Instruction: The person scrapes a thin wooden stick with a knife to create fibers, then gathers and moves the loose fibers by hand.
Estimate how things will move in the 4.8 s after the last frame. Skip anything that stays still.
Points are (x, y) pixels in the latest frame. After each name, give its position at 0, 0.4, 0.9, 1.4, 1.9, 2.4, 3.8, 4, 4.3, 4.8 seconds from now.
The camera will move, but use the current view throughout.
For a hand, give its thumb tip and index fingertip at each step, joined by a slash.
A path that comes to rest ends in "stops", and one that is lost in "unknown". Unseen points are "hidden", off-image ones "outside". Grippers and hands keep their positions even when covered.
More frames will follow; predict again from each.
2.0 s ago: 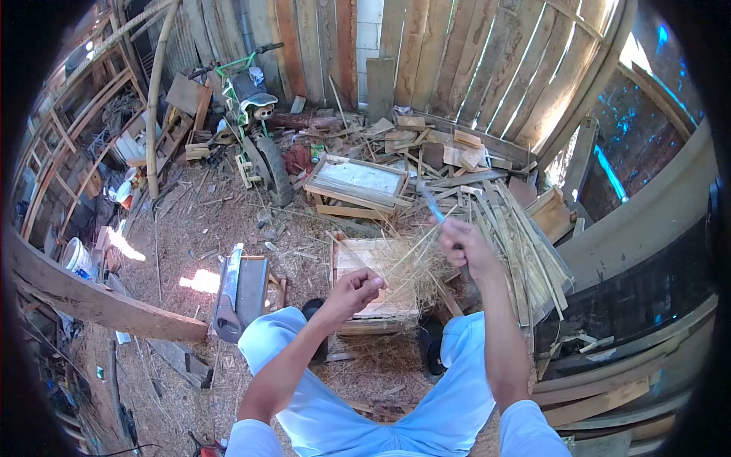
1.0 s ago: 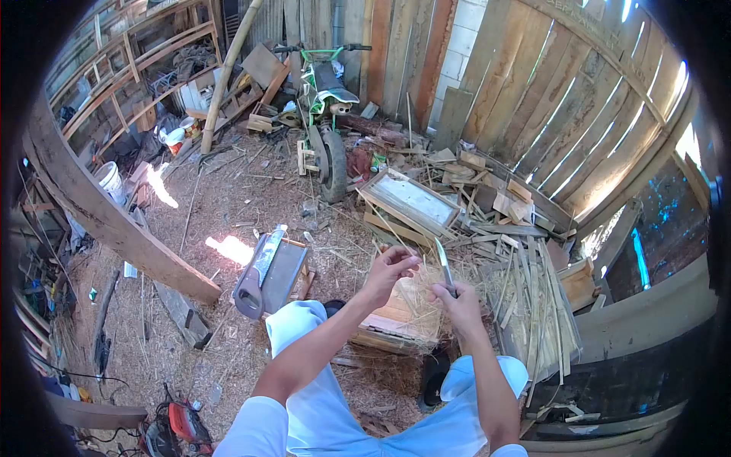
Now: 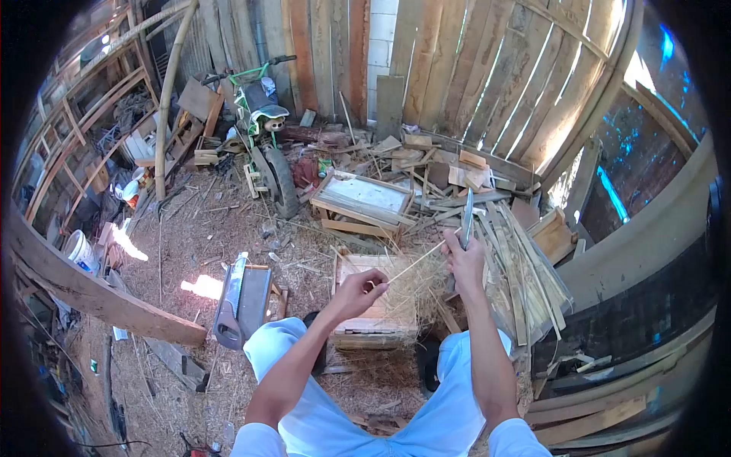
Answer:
knife with dark handle: (466, 231) (390, 272) (431, 244) (399, 266) (410, 261) (430, 250) (396, 274) (395, 272) (439, 253) (423, 259)
thin wooden stick: (416, 263) (408, 227) (419, 254) (415, 254) (415, 257) (421, 256) (423, 249) (428, 247) (427, 259) (418, 247)
left hand: (388, 283)/(387, 282) (379, 266)/(381, 266) (383, 287)/(387, 288) (378, 290)/(383, 291) (376, 290)/(380, 292) (385, 290)/(389, 295) (384, 283)/(383, 278) (386, 282)/(387, 277) (386, 291)/(387, 287) (378, 282)/(376, 281)
right hand: (450, 227)/(448, 237) (401, 271)/(391, 261) (429, 251)/(422, 250) (402, 272)/(390, 272) (415, 265)/(401, 264) (436, 250)/(423, 249) (405, 273)/(398, 276) (399, 273)/(394, 279) (443, 254)/(432, 250) (428, 264)/(420, 260)

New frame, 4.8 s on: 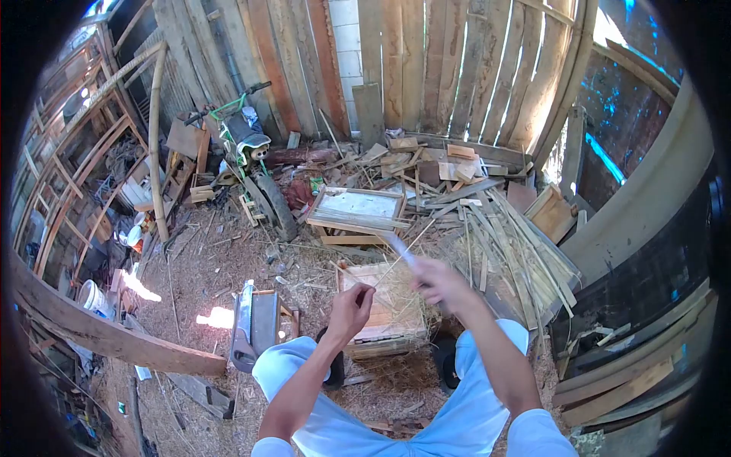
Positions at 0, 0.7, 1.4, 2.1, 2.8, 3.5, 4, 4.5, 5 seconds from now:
knife with dark handle: (411, 260) (456, 228) (428, 235) (420, 252) (384, 282) (445, 240) (441, 242) (379, 284) (405, 257)
thin wooden stick: (405, 250) (416, 262) (389, 243) (410, 262) (409, 256) (411, 270) (394, 250) (407, 250) (404, 257)
right hand: (416, 265)/(409, 262) (459, 229)/(449, 228) (431, 246)/(423, 239) (424, 255)/(416, 254) (390, 280)/(383, 282) (447, 239)/(440, 239) (440, 242)/(433, 239) (381, 286)/(377, 292) (409, 262)/(398, 262)

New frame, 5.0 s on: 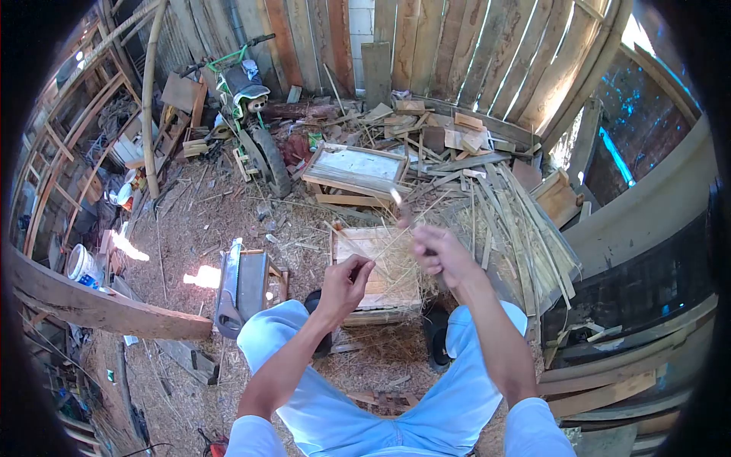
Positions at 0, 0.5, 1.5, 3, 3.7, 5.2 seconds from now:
knife with dark handle: (412, 225) (399, 242) (391, 240) (426, 226) (414, 231) (415, 224)
thin wooden stick: (410, 225) (414, 231) (412, 216) (369, 192) (361, 199) (416, 235)
left hand: (372, 262)/(369, 262) (374, 266)/(372, 264) (373, 256)/(369, 254) (352, 242)/(359, 247) (349, 238)/(350, 240) (378, 270)/(381, 277)
right hand: (416, 232)/(403, 229) (407, 246)/(397, 245) (394, 241)/(381, 236) (427, 227)/(424, 219) (416, 234)/(407, 236) (422, 227)/(411, 236)

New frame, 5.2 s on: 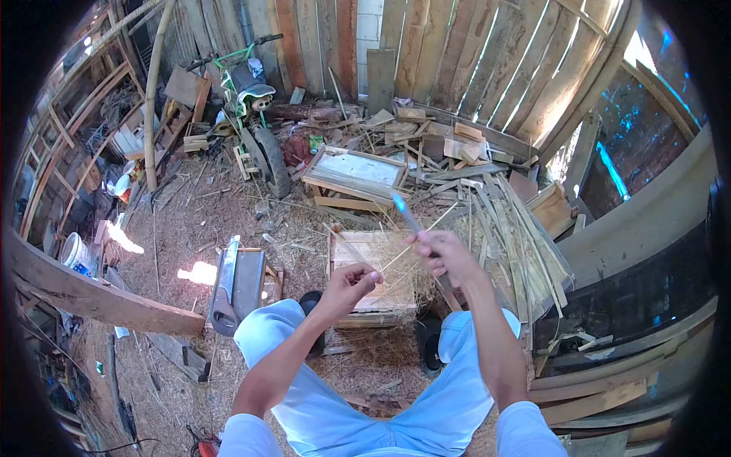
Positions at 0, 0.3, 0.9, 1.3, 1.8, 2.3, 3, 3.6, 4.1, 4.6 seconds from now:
knife with dark handle: (416, 228) (407, 235) (449, 219) (428, 230) (398, 244) (464, 217) (398, 240) (490, 212) (399, 235) (406, 231)
thin wooden stick: (417, 239) (420, 237) (411, 252) (400, 228) (419, 229) (394, 220) (411, 232) (393, 247) (402, 215) (413, 232)
left hand: (379, 271)/(381, 279) (379, 273)/(380, 279) (374, 278)/(375, 285) (364, 266)/(367, 274) (377, 262)/(380, 272) (360, 261)/(364, 272) (372, 267)/(374, 272) (358, 276)/(356, 276) (369, 255)/(374, 263) (377, 265)/(375, 278)
right hand: (423, 231)/(412, 240) (421, 237)/(402, 237) (456, 217)/(441, 221) (460, 215)/(446, 216) (404, 245)/(388, 248) (465, 216)/(453, 213) (404, 242)/(389, 245) (496, 207)/(488, 203) (406, 237)/(394, 238) (416, 237)/(401, 239)

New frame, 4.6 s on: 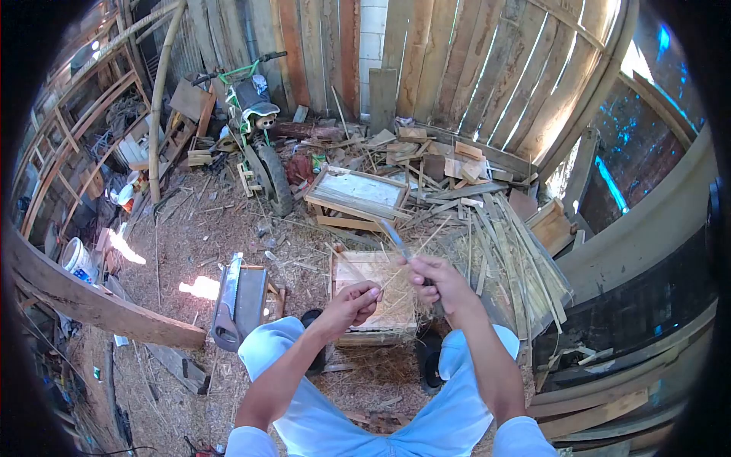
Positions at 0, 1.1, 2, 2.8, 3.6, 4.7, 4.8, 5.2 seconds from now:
knife with dark handle: (407, 254) (385, 277) (422, 251) (418, 254) (442, 236) (440, 236) (436, 243) (450, 232)
thin wooden stick: (413, 255) (417, 253) (395, 248) (410, 263) (410, 266) (402, 271) (406, 269) (404, 264)
left hand: (378, 287)/(376, 299) (378, 286)/(380, 298) (361, 286)/(363, 298) (373, 295)/(372, 306) (375, 298)/(373, 304) (366, 296)/(365, 309) stops
right hand: (416, 260)/(402, 261) (392, 275)/(382, 282) (428, 260)/(420, 261) (425, 258)/(412, 258) (447, 235)/(436, 235) (445, 240)/(432, 236) (442, 247)/(428, 244) (450, 240)/(436, 234)

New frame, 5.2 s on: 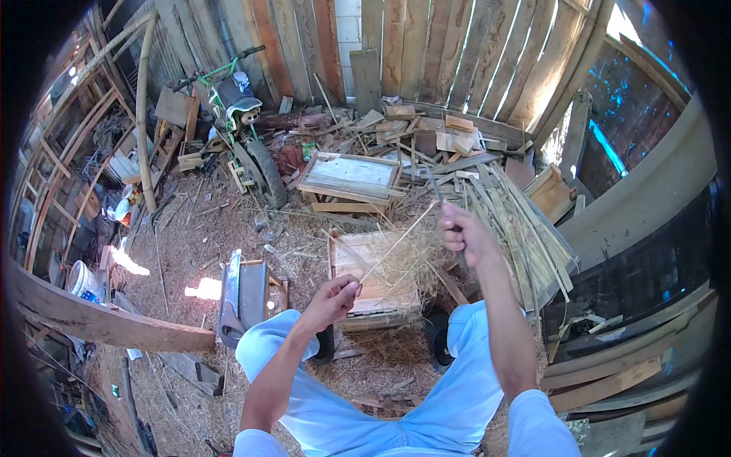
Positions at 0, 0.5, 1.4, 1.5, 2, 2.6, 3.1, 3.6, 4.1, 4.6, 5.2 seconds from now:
knife with dark handle: (442, 205) (415, 224) (396, 245) (396, 246) (440, 209) (381, 260) (399, 248) (487, 196) (444, 204) (432, 202) (445, 200)
thin wooden stick: (397, 242) (389, 217) (411, 231) (410, 230) (405, 252) (402, 233) (402, 240) (389, 259) (390, 225) (401, 230) (413, 240)
left hand: (358, 280)/(357, 294) (360, 260)/(365, 268) (376, 268)/(378, 280) (376, 268)/(378, 280) (373, 280)/(373, 293) (369, 273)/(370, 284) (368, 279)/(367, 292) (354, 284)/(353, 298) (354, 266)/(357, 271) (362, 268)/(361, 266) (384, 273)/(382, 272)
right hand: (442, 213)/(427, 208) (426, 218)/(415, 214) (400, 242)/(390, 252) (398, 243)/(389, 251) (444, 208)/(434, 214) (390, 258)/(382, 265) (409, 244)/(398, 249) (488, 189)/(480, 187) (446, 200)/(435, 194) (436, 209)/(428, 197) (449, 199)/(438, 200)

